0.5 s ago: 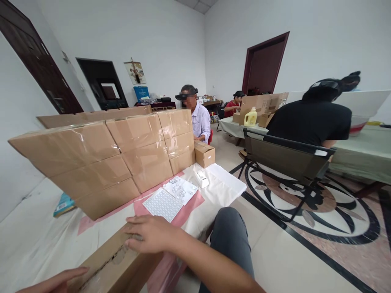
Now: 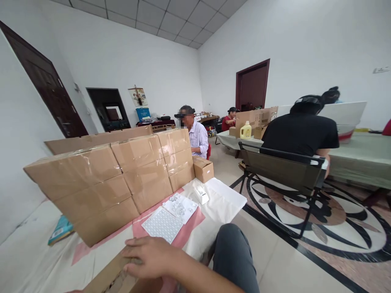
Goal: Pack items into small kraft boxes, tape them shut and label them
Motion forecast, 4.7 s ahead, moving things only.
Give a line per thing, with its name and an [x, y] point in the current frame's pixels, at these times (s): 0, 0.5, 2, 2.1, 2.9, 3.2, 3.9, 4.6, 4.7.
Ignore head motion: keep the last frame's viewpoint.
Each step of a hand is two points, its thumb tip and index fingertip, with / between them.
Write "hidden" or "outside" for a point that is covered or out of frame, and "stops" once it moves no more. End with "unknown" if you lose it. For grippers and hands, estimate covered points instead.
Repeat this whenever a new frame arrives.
small kraft box with torn print patch: [119, 278] outside outside outside outside outside outside outside outside
right hand: [122, 274]/[117, 260] [124, 264]/[119, 254] [121, 267]/[115, 257] [121, 267]/[116, 257] [122, 267]/[116, 258] [121, 266]/[114, 261] [177, 205]/[176, 207] stops

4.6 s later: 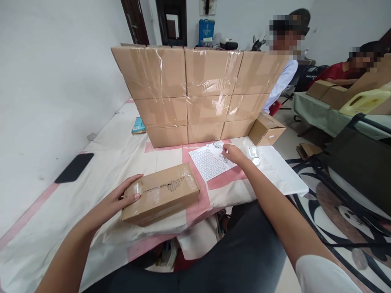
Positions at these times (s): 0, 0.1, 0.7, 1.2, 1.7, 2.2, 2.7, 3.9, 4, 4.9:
small white label sticker: hidden hidden hidden hidden [228, 153] [229, 152] [228, 151] [223, 160] stops
left hand: [141, 188]/[142, 176] [141, 188]/[142, 176] [142, 189]/[142, 176] [137, 188]/[129, 169] [229, 151]/[227, 151] [231, 150]/[230, 152] [231, 150]/[229, 152] [225, 158]/[224, 162] stops
right hand: [224, 153]/[224, 153] [225, 152]/[225, 153] [226, 152]/[230, 151] [224, 152]/[228, 152] [230, 152]/[231, 152] [233, 149]/[235, 150] [233, 147]/[234, 148] [228, 156]/[231, 149] [228, 153]/[231, 148] [231, 150]/[234, 146]

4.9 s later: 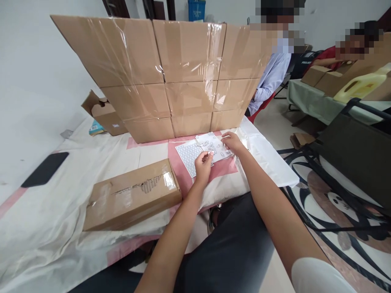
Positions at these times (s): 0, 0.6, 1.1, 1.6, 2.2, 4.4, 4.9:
small kraft box with torn print patch: [133, 195] [133, 195] [133, 195] [133, 195] [144, 194] [253, 111] [255, 110]
small white label sticker: [210, 153] [213, 154] [214, 154] [200, 161] [182, 178] hidden hidden
left hand: [212, 152]/[212, 156] [212, 152]/[212, 155] [213, 153]/[212, 154] [190, 239]/[186, 242] [105, 222]/[97, 202] unknown
right hand: [220, 142]/[223, 138] [218, 151]/[215, 149] [216, 153]/[216, 155] [203, 163]/[201, 162] [183, 177]/[178, 176] [247, 121]/[263, 105] [239, 107]/[247, 99]

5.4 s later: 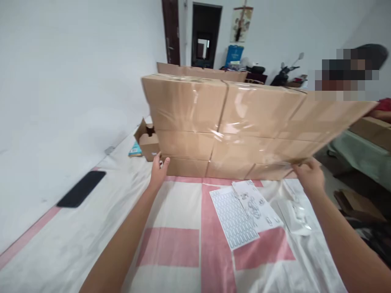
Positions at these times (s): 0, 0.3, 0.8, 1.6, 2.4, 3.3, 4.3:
small plain kraft box: [148, 142] [148, 142] [147, 135] [194, 230] [216, 273] [220, 271] [206, 246]
blue snack packet: [136, 150] [136, 150] [136, 145] hidden [219, 244] [223, 280] hidden
left hand: [164, 158]/[158, 153] [131, 150]/[122, 150] [129, 139]/[132, 140] unknown
right hand: [292, 162]/[297, 158] [184, 168]/[179, 155] [132, 145]/[142, 147] [220, 279]/[211, 251] outside/[243, 292] [248, 292]/[257, 252] [299, 216]/[295, 215]

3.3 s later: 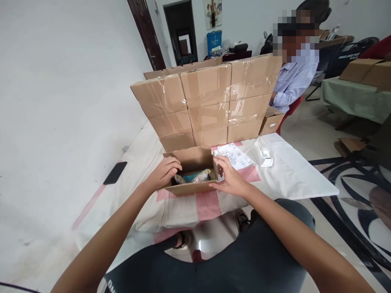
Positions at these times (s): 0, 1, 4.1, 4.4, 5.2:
small plain kraft box: [191, 172] [192, 174] [186, 171] [185, 166] [186, 169]
strip of clear tape: hidden hidden [262, 167] [249, 164] [205, 156]
left hand: [176, 169]/[182, 171] [181, 183]/[181, 170] [180, 183]/[182, 169] [182, 180]/[182, 170] [185, 181]/[184, 172]
right hand: [211, 183]/[211, 161] [254, 148]/[253, 149] [263, 164]/[271, 165] [248, 155]/[261, 162] [204, 157]/[209, 156]

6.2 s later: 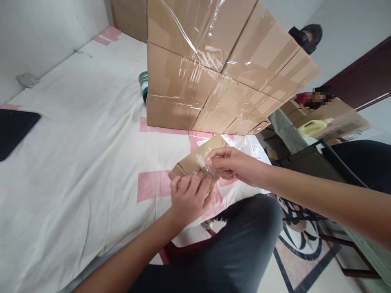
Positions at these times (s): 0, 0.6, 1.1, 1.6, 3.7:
small plain kraft box: [200, 164] [201, 165] [198, 165] [200, 162] [196, 173]
strip of clear tape: [208, 164] [204, 165] [205, 163] [204, 165] [184, 177]
left hand: [210, 186]/[208, 179] [211, 187]/[209, 179] [210, 186]/[208, 179] [210, 185]/[208, 180] [240, 196]/[240, 197]
right hand: [207, 165]/[213, 167] [201, 172]/[215, 171] [200, 168]/[211, 170] [204, 173]/[217, 176] [249, 159]/[246, 160]

